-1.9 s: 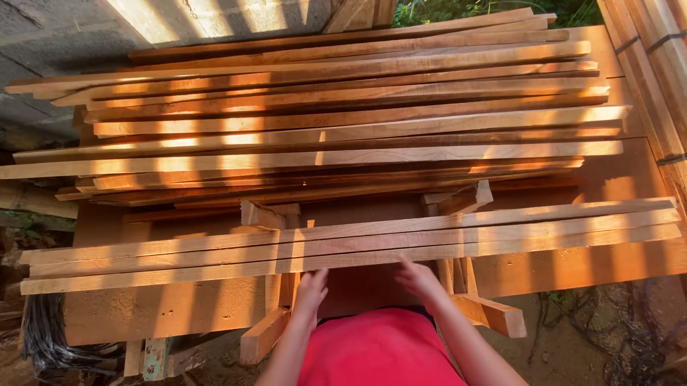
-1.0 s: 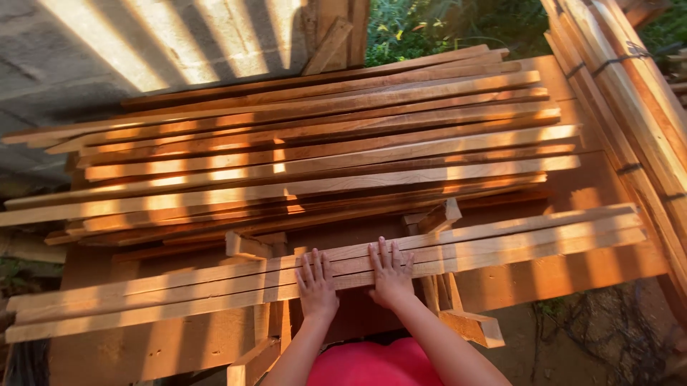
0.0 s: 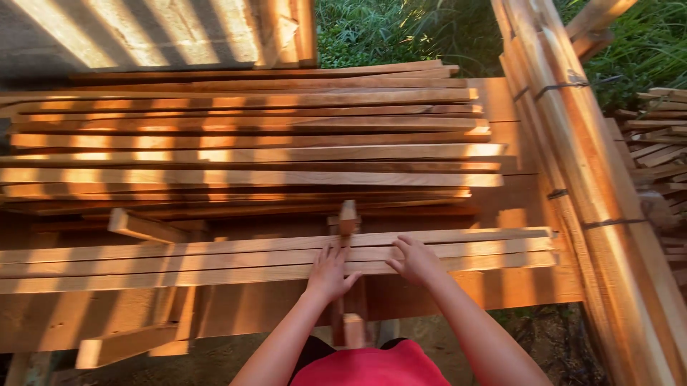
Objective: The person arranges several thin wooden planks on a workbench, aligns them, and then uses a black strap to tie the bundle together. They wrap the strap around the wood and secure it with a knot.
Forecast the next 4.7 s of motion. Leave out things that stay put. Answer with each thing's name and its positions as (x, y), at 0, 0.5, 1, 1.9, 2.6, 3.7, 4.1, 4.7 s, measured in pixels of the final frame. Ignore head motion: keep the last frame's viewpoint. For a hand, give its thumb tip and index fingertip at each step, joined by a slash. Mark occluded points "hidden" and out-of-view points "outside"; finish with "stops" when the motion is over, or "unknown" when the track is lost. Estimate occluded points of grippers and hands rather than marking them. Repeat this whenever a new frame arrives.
stack of thin wooden planks: (274, 259) (316, 262) (317, 261) (374, 253) (385, 250) (370, 255) stops
left hand: (359, 277)/(348, 249) (400, 257)/(384, 233) (439, 279)/(427, 242) (500, 275)/(493, 228) (474, 275)/(471, 227) (451, 275)/(448, 231) (431, 275)/(430, 230) (455, 278)/(454, 230)
right hand: (390, 261)/(394, 244) (464, 265)/(470, 240) (465, 271)/(473, 242) (565, 229)/(560, 218) (528, 236)/(524, 224) (523, 236)/(517, 234) (509, 233)/(508, 230) (542, 224)/(518, 217)

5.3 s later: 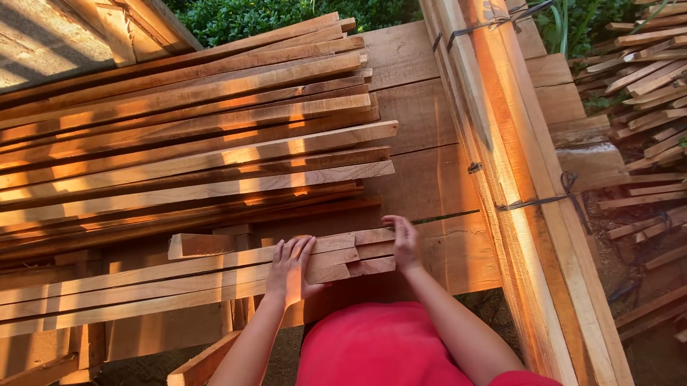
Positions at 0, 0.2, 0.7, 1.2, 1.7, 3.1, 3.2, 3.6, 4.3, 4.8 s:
stack of thin wooden planks: (209, 280) (211, 279) (214, 277) (213, 276) (213, 277) (234, 274) (233, 277) (230, 275) (232, 272) (237, 273)
left hand: (324, 288)/(315, 238) (323, 287)/(315, 237) (324, 288)/(317, 237) (322, 289)/(315, 238) (323, 289)/(316, 237) (373, 275)/(365, 226) (369, 278)/(363, 229) (345, 283)/(339, 233) (348, 282)/(342, 232) (353, 281)/(354, 233)
right hand: (399, 217)/(382, 218) (422, 214)/(417, 218) (396, 217)/(392, 223) (389, 224)/(386, 234) (386, 226)/(382, 236) (445, 216)/(432, 208) (442, 220)/(429, 211) (408, 226)/(398, 219) (430, 223)/(432, 224) (437, 216)/(436, 218)

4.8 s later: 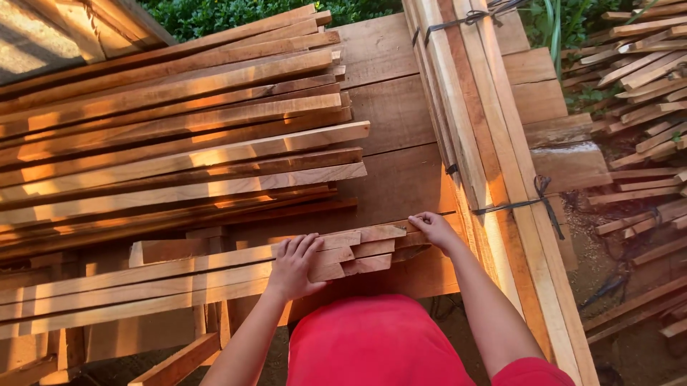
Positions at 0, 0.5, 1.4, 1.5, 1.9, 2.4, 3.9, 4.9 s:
left hand: (323, 285)/(323, 238) (328, 285)/(330, 241) (337, 282)/(334, 241) stops
right hand: (412, 218)/(412, 220) (419, 214)/(419, 215) (415, 246)/(417, 246) (418, 244)/(426, 244) (418, 228)/(425, 210) (411, 237)/(406, 221) (398, 247)/(404, 242) (395, 245)/(399, 246)

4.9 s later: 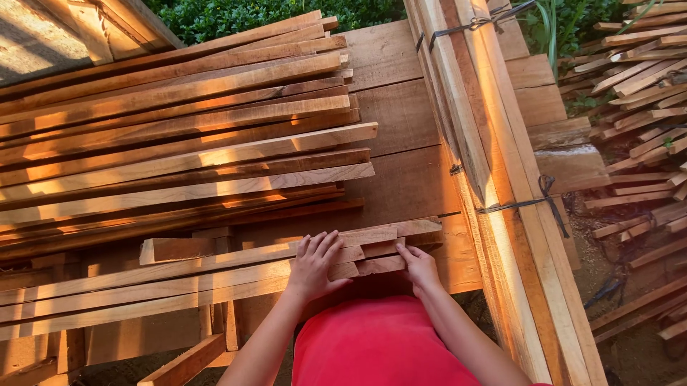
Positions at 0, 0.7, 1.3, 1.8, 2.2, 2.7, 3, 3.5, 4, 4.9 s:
left hand: (347, 282)/(342, 241) (346, 283)/(342, 243) (347, 282)/(342, 242) (346, 283)/(341, 242) (347, 283)/(341, 243) (348, 284)/(342, 243) (349, 284)/(342, 243) (351, 282)/(345, 247) (354, 285)/(349, 250) (350, 268)/(344, 261)
right hand: (400, 245)/(404, 247) (429, 240)/(430, 243) (457, 221)/(452, 222) (432, 212)/(423, 212) (396, 273)/(408, 254) (402, 272)/(407, 254) (421, 267)/(424, 251) (460, 235)/(468, 228) (462, 236)/(459, 234) (397, 275)/(407, 253)

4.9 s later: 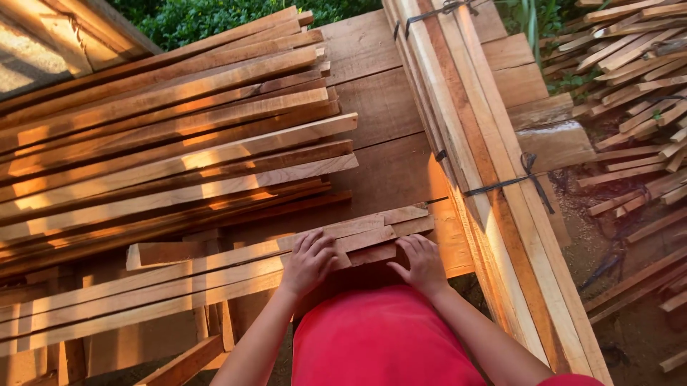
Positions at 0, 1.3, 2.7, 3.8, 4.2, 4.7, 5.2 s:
left hand: (338, 258)/(333, 252) (335, 274)/(330, 256) (346, 272)/(342, 253) (348, 271)/(344, 246) (314, 245)/(305, 231) (314, 244)/(303, 235) (357, 233)/(348, 223)
right hand: (388, 263)/(395, 240) (424, 254)/(420, 236) (441, 201)/(430, 201) (381, 225)/(385, 208) (352, 237)/(353, 219) (349, 238)/(352, 222) (387, 227)/(390, 211)

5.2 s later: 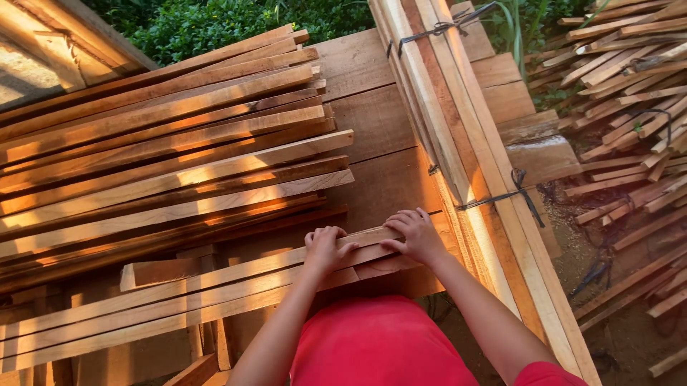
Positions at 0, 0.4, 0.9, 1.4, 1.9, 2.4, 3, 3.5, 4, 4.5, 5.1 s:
stack of thin wooden planks: (206, 297) (207, 296) (208, 296) (211, 293) (213, 293) (210, 295) (204, 298) (215, 293) (232, 287) (215, 294) (191, 301)
left hand: (354, 247)/(345, 238) (369, 266)/(363, 242) (367, 265)/(361, 247) (393, 259)/(388, 239) (401, 249)/(395, 236) (339, 284)/(338, 273) (342, 287)/(338, 269) (397, 273)/(395, 253) (416, 267)/(416, 247) (363, 288)/(351, 235) (325, 283)/(313, 238)
right hand: (383, 241)/(386, 226) (438, 198)/(418, 201) (414, 208)/(400, 216) (418, 207)/(402, 212) (420, 206)/(408, 208) (433, 216)/(415, 218) (429, 217)/(418, 218) (428, 215)/(417, 217) (428, 215)/(419, 214) (411, 214)/(409, 214) (359, 228)/(367, 215)

